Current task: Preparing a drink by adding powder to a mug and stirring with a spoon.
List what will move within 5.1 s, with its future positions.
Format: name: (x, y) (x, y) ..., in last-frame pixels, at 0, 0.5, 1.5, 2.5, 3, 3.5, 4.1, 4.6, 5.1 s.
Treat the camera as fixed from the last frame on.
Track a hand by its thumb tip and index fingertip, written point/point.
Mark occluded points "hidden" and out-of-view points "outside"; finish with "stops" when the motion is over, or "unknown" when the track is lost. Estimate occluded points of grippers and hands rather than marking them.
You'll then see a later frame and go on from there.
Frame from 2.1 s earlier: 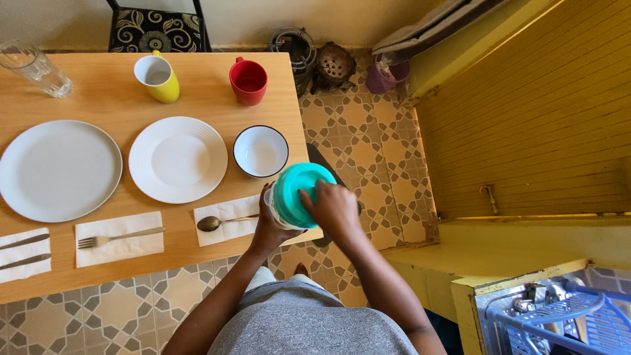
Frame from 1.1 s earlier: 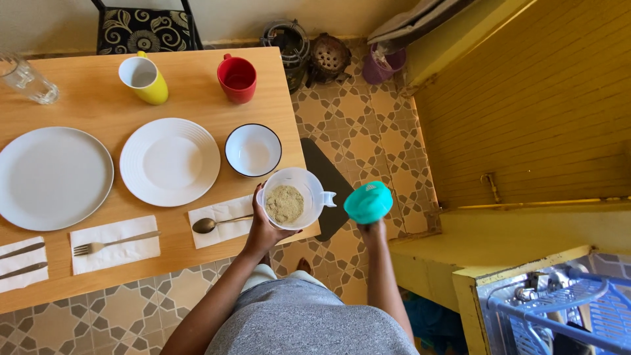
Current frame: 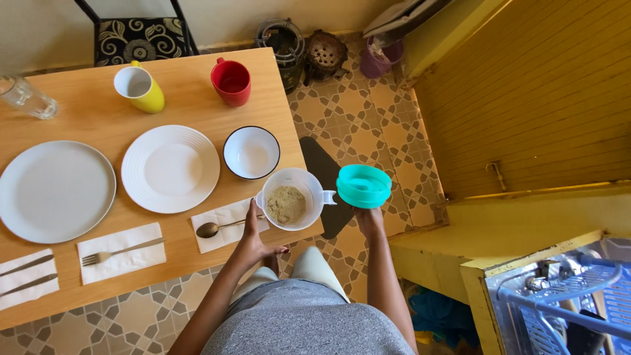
teal plastic lid: (364, 185) (314, 136) (278, 112) (283, 119) stops
clear plastic jug of powder: (292, 200) (290, 206) (295, 207) (293, 203) (281, 200) (275, 186) stops
left hand: (287, 255)/(250, 199) (279, 244)/(246, 193) (295, 230)/(251, 193) (305, 233)/(271, 182) (277, 237)/(254, 213) (354, 289)/(355, 274) outside outside/(429, 343) (339, 280)/(339, 265)
right hand: (366, 193)/(360, 189) (320, 144)/(321, 132) (294, 140)/(291, 107) (332, 174)/(313, 180) (361, 223)/(349, 221) (405, 296)/(394, 290) outside outside (396, 308)/(386, 301)

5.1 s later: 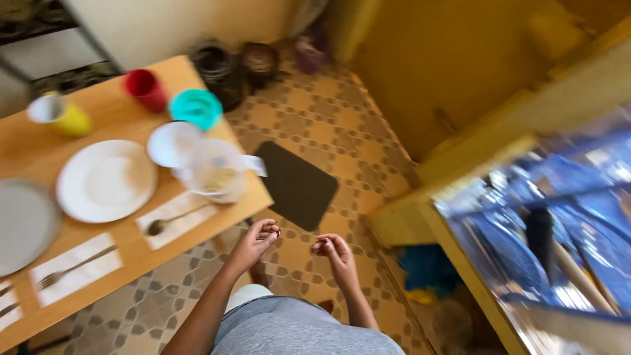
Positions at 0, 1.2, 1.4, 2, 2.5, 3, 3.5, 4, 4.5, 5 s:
clear plastic jug of powder: (215, 172) (223, 187) (215, 183) (176, 220) (181, 230) (183, 236) (191, 223) (197, 222) (203, 220) (204, 218)
metal spoon: (177, 217) (177, 217) (177, 217) (177, 217) (182, 204) (187, 190) (167, 193) (154, 210) (162, 208) (172, 212)
left hand: (274, 234)/(274, 222) (231, 209)/(227, 209) (224, 197)/(225, 195) (154, 238)/(173, 235) (110, 272)/(138, 280) (97, 286)/(123, 278) (108, 260)/(128, 276) (127, 247)/(139, 264) (134, 245)/(147, 263) (132, 242)/(149, 258)
right hand: (328, 241)/(319, 238) (236, 192)/(238, 187) (224, 206)/(216, 190) (212, 177)/(211, 180) (182, 213)/(179, 206) (207, 192)/(204, 189) (198, 185)/(192, 191) (162, 206)/(161, 205) (169, 207)/(163, 203) (176, 221)/(170, 220)

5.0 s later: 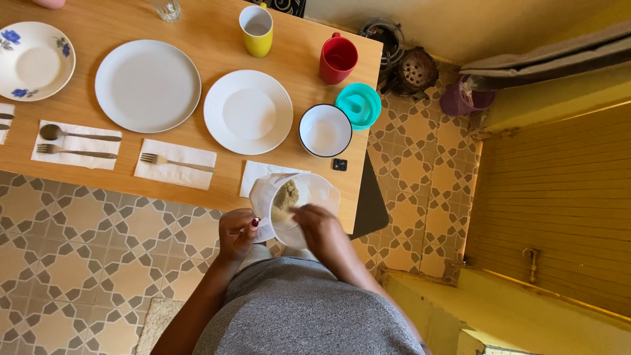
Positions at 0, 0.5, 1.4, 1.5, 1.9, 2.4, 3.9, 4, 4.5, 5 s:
clear plastic jug of powder: (295, 206) (301, 208) (304, 201) (302, 200) (303, 182) (312, 188) (310, 195) stops
metal spoon: (294, 209) (296, 203) (294, 203) (302, 191) (295, 189) (295, 197) (305, 199) (306, 194) stops
left hand: (255, 220)/(250, 232) (268, 222)/(256, 232) (265, 211)/(253, 220) (262, 210)/(252, 217) (259, 184)/(253, 200) (268, 179)/(268, 196) (259, 180)/(263, 196) stops
right hand: (294, 223)/(288, 215) (296, 208)/(297, 212) (300, 212)/(295, 204) (306, 201)/(302, 199) (299, 193)/(296, 195) (299, 200)/(294, 197) (309, 197)/(298, 206) (310, 193)/(304, 196) (311, 204)/(307, 195) (316, 201)/(310, 191)

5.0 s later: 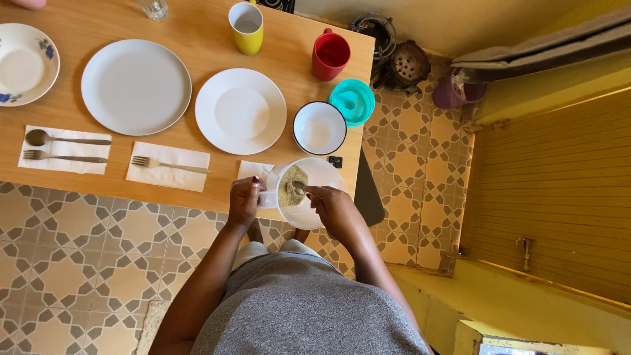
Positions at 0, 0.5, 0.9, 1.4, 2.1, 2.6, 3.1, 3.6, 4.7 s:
metal spoon: (305, 188) (303, 193) (308, 186) (306, 195) (303, 204) stops
left hand: (256, 180)/(258, 199) (256, 181)/(257, 200) (258, 182)/(259, 202) (257, 185)/(259, 205) (255, 186)/(257, 206) (261, 191)/(263, 208) (257, 189)/(259, 207) (256, 189)/(259, 206) (271, 189)/(268, 206)
right hand: (313, 199)/(307, 189) (315, 208)/(303, 194) (318, 202)/(310, 188) (313, 212)/(304, 196) (317, 215)/(306, 203) (314, 208)/(307, 203) (314, 211)/(307, 205) (313, 209)/(307, 205) (304, 208)/(303, 205)

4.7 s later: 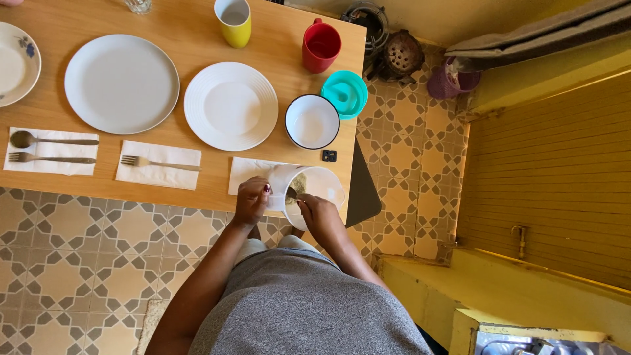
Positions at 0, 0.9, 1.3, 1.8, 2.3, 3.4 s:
clear plastic jug of powder: (308, 195) (330, 205) (349, 210) (347, 194) (336, 190) (328, 192)
metal spoon: (298, 197) (326, 202) (341, 202) (346, 196) (334, 194) (326, 189)
left hand: (265, 184)/(263, 201) (292, 192)/(290, 205) (309, 189)/(309, 202) (290, 179)/(303, 187) (260, 188)/(240, 166) (300, 191)/(296, 199)
right hand: (299, 202)/(298, 199) (328, 208)/(326, 206) (348, 206)/(347, 203) (352, 202)/(352, 196) (341, 197)/(339, 193) (334, 196)/(333, 188)

